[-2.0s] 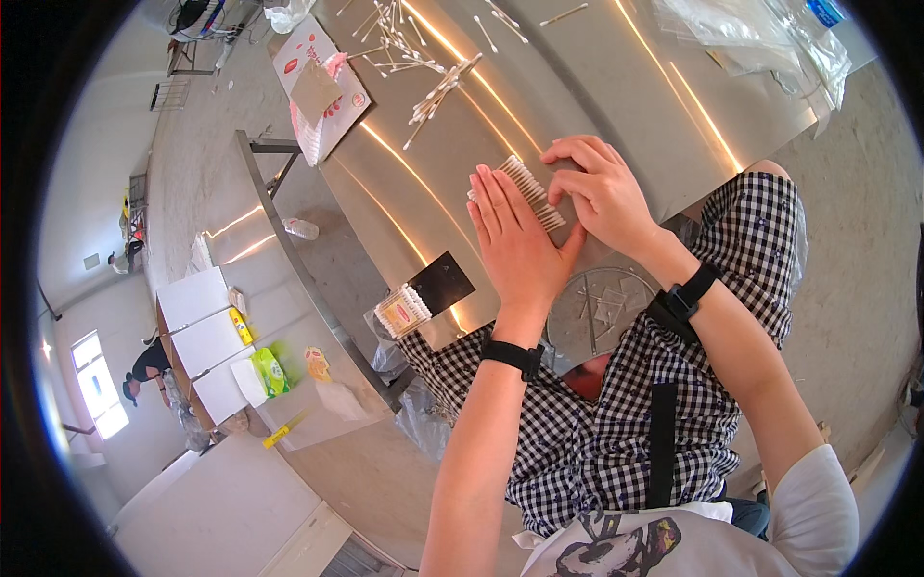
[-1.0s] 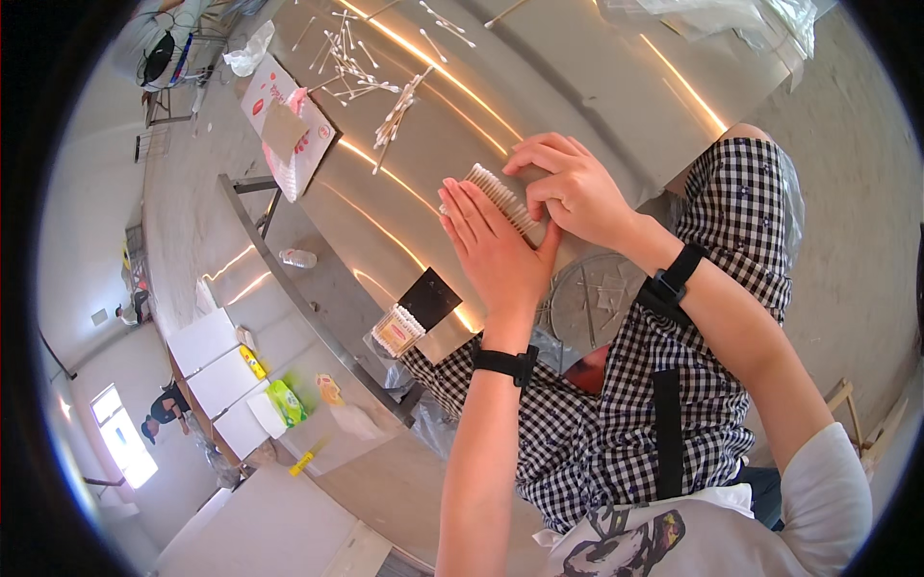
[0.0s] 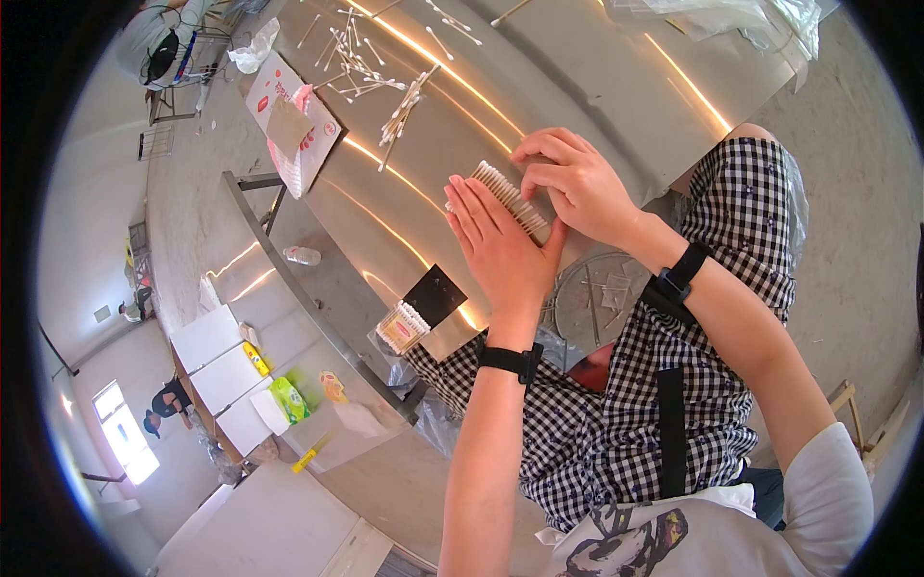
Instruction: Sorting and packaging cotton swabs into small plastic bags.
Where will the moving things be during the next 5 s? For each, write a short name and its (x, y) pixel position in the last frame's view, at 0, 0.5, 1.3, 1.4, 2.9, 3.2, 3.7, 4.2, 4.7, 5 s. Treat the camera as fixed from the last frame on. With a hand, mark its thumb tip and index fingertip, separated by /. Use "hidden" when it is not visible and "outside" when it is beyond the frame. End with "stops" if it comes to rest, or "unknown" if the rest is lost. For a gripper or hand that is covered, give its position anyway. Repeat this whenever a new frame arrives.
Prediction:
right hand: (547, 182)/(538, 192) (552, 195)/(556, 204) (549, 201)/(554, 209) (549, 201)/(554, 209) (549, 204)/(554, 211) (548, 203)/(555, 209) (549, 190)/(551, 200) (547, 191)/(551, 201) (551, 196)/(556, 206) (552, 202)/(555, 210)

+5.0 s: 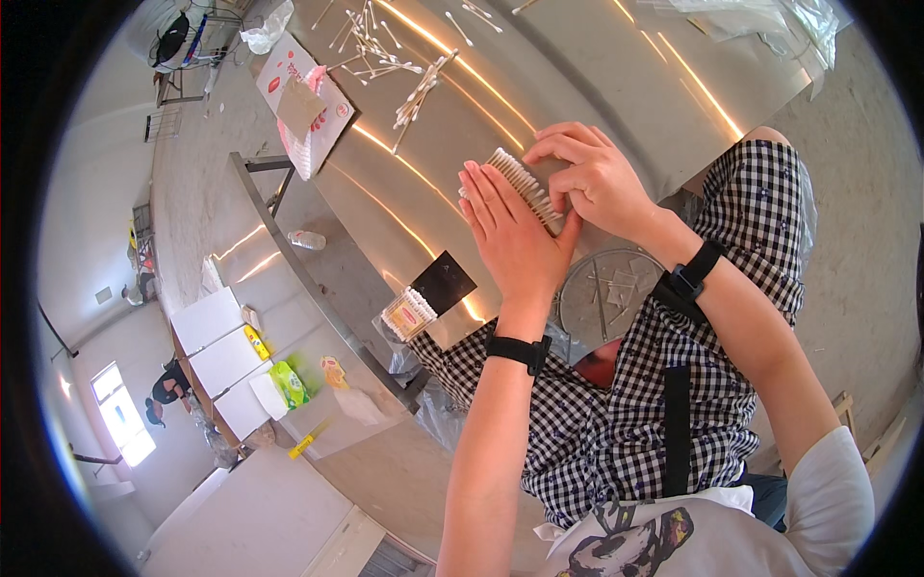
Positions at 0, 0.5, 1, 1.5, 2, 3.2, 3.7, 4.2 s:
row of cotton swabs: (518, 196) (518, 196) (518, 196) (518, 196) (518, 196) (532, 211) (524, 205) (523, 221)
small bunch of cotton swabs: hidden hidden hidden hidden hidden (493, 167) (483, 132) (484, 129)
left hand: (569, 205)/(484, 165) (574, 205)/(484, 164) (575, 204)/(485, 165) (572, 206)/(485, 164) (573, 206)/(485, 165) (577, 206)/(488, 166) (571, 211)/(481, 172) (428, 289)/(395, 265)
right hand: (567, 193)/(570, 201) (573, 185)/(566, 194) (568, 175)/(559, 187) (566, 169)/(553, 177) (558, 169)/(547, 172) (544, 166)/(536, 167) (523, 123)/(518, 116) (512, 178)/(486, 143)

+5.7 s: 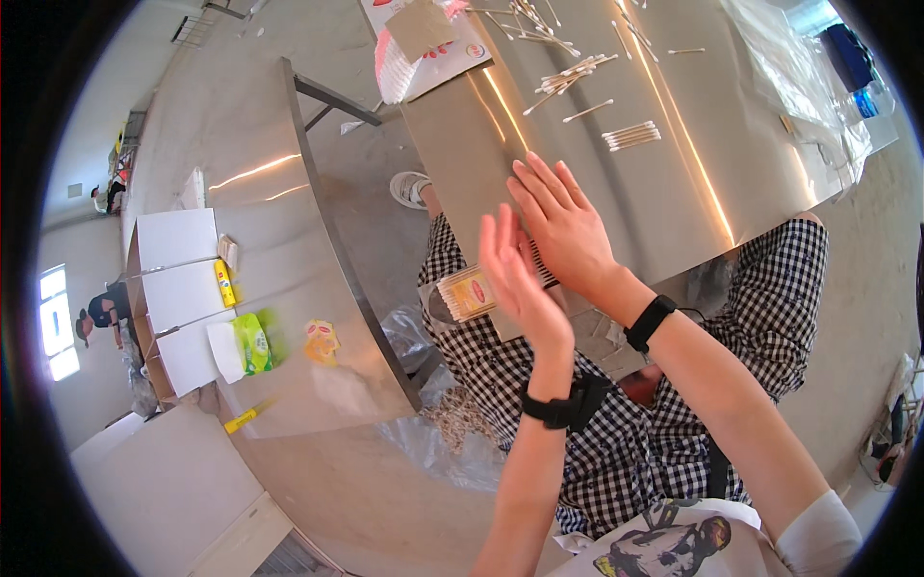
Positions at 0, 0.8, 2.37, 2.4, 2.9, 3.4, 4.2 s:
small bunch of cotton swabs: (631, 137) (631, 137) (631, 137) (631, 137) (654, 164) hidden hidden
large bunch of cotton swabs: (572, 76) (572, 76) (570, 80) (575, 77) (660, 141) (636, 138) (642, 171)
left hand: (498, 248)/(483, 215) (450, 245)/(468, 271) (547, 117)/(527, 75) (552, 115)/(536, 72) (611, 178)/(620, 144) (650, 164)/(593, 102) (659, 198)/(607, 140)
right hand: (526, 221)/(517, 181) (500, 237)/(487, 200) (666, 203)/(661, 162) (668, 199)/(662, 158) (671, 189)/(665, 146) (690, 179)/(687, 135) (687, 178)/(685, 134)

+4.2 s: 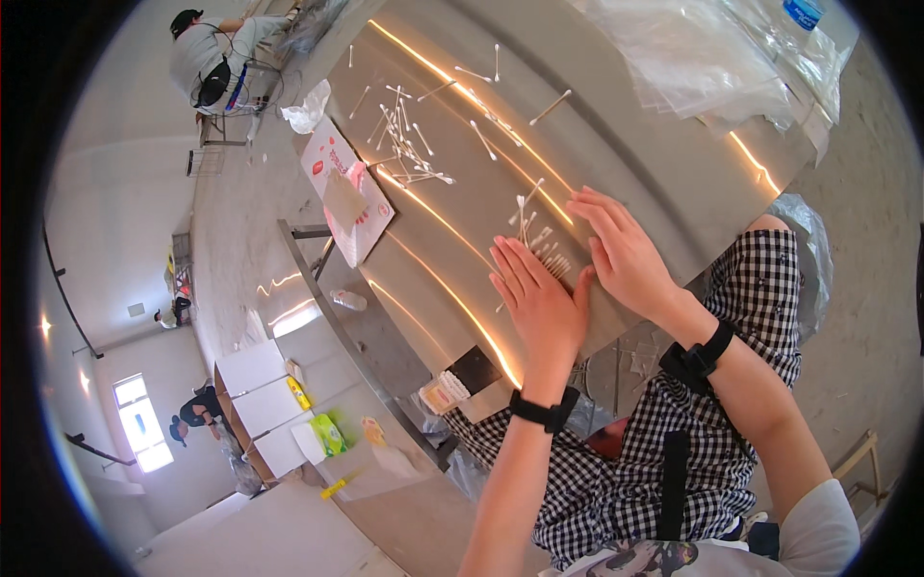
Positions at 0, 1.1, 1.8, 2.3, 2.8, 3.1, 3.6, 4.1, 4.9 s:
large bunch of cotton swabs: (537, 265) (555, 293) (538, 281) (556, 298) (556, 298) (556, 298) (557, 299) (552, 286) (552, 293)
left hand: (584, 266)/(510, 239) (606, 321)/(537, 278) (592, 303)/(521, 263) (498, 337)/(455, 314) (465, 337)/(463, 287) (472, 337)/(469, 281) (481, 326)/(476, 271) (604, 304)/(531, 261) (535, 300)/(528, 301)
right hand: (599, 241)/(572, 205) (586, 250)/(551, 226) (613, 222)/(606, 221) (580, 252)/(560, 239) (598, 247)/(582, 213) (586, 251)/(567, 214) (577, 254)/(549, 226) (625, 209)/(591, 184) (636, 190)/(600, 180)

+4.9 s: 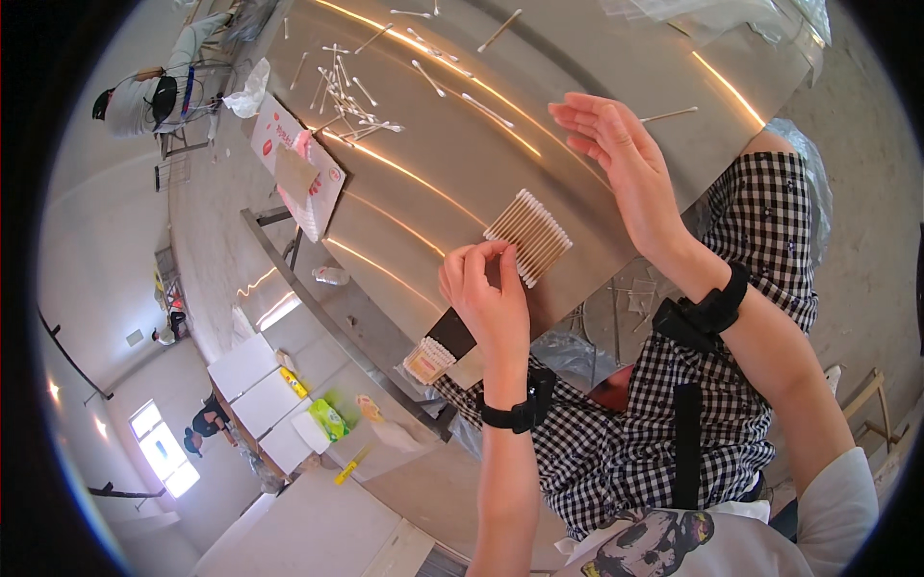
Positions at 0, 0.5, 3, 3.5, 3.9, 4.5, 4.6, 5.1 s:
left hand: (511, 249)/(503, 251) (509, 245)/(501, 246) (441, 273)/(432, 229) (441, 278)/(433, 228) (458, 255)/(442, 250) (499, 239)/(489, 238) (499, 239)/(489, 238) (482, 244)/(476, 245)
right hand: (611, 107)/(566, 102) (598, 114)/(557, 110) (540, 182)/(520, 154) (544, 184)/(514, 164) (619, 113)/(568, 103) (613, 112)/(566, 106) (602, 121)/(562, 116) (523, 221)/(509, 201)

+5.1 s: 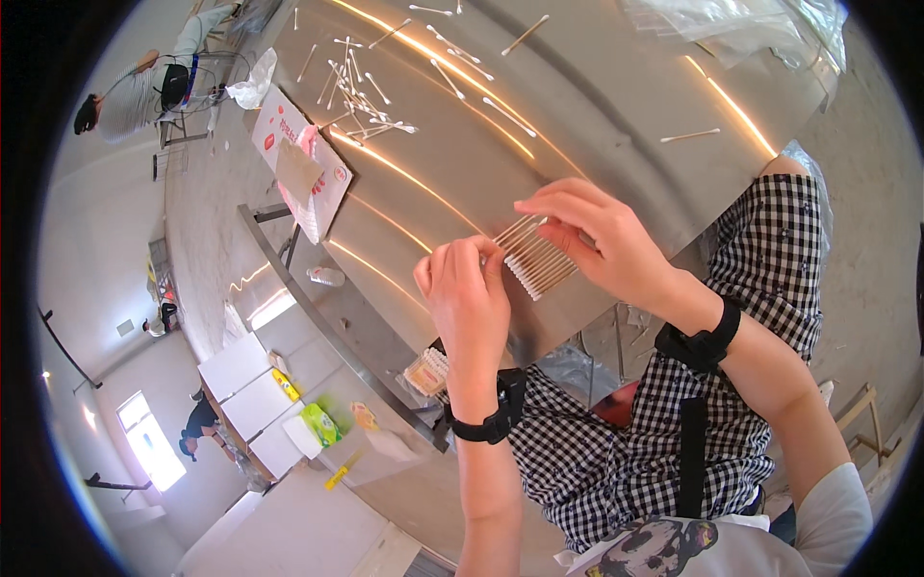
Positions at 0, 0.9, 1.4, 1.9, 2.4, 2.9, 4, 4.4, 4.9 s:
single cotton swab: (517, 237) (648, 385) (694, 400) hidden hidden hidden hidden hidden hidden
single cotton swab: (690, 136) (690, 136) (690, 136) (690, 136) (688, 128) (564, 158) hidden hidden hidden
left hand: (497, 254)/(491, 254) (625, 400)/(626, 374) (641, 432)/(646, 427) outside (549, 301)/(488, 239) (570, 289)/(514, 227) (564, 264)/(476, 236) (607, 262)/(523, 221) unknown
right hand: (544, 233)/(531, 211) (676, 388)/(670, 391) (719, 407)/(706, 406) (823, 261)/(820, 238) (706, 146)/(693, 126) (596, 154)/(579, 149) (616, 152)/(570, 125) (610, 217)/(597, 223) (610, 237)/(605, 252)

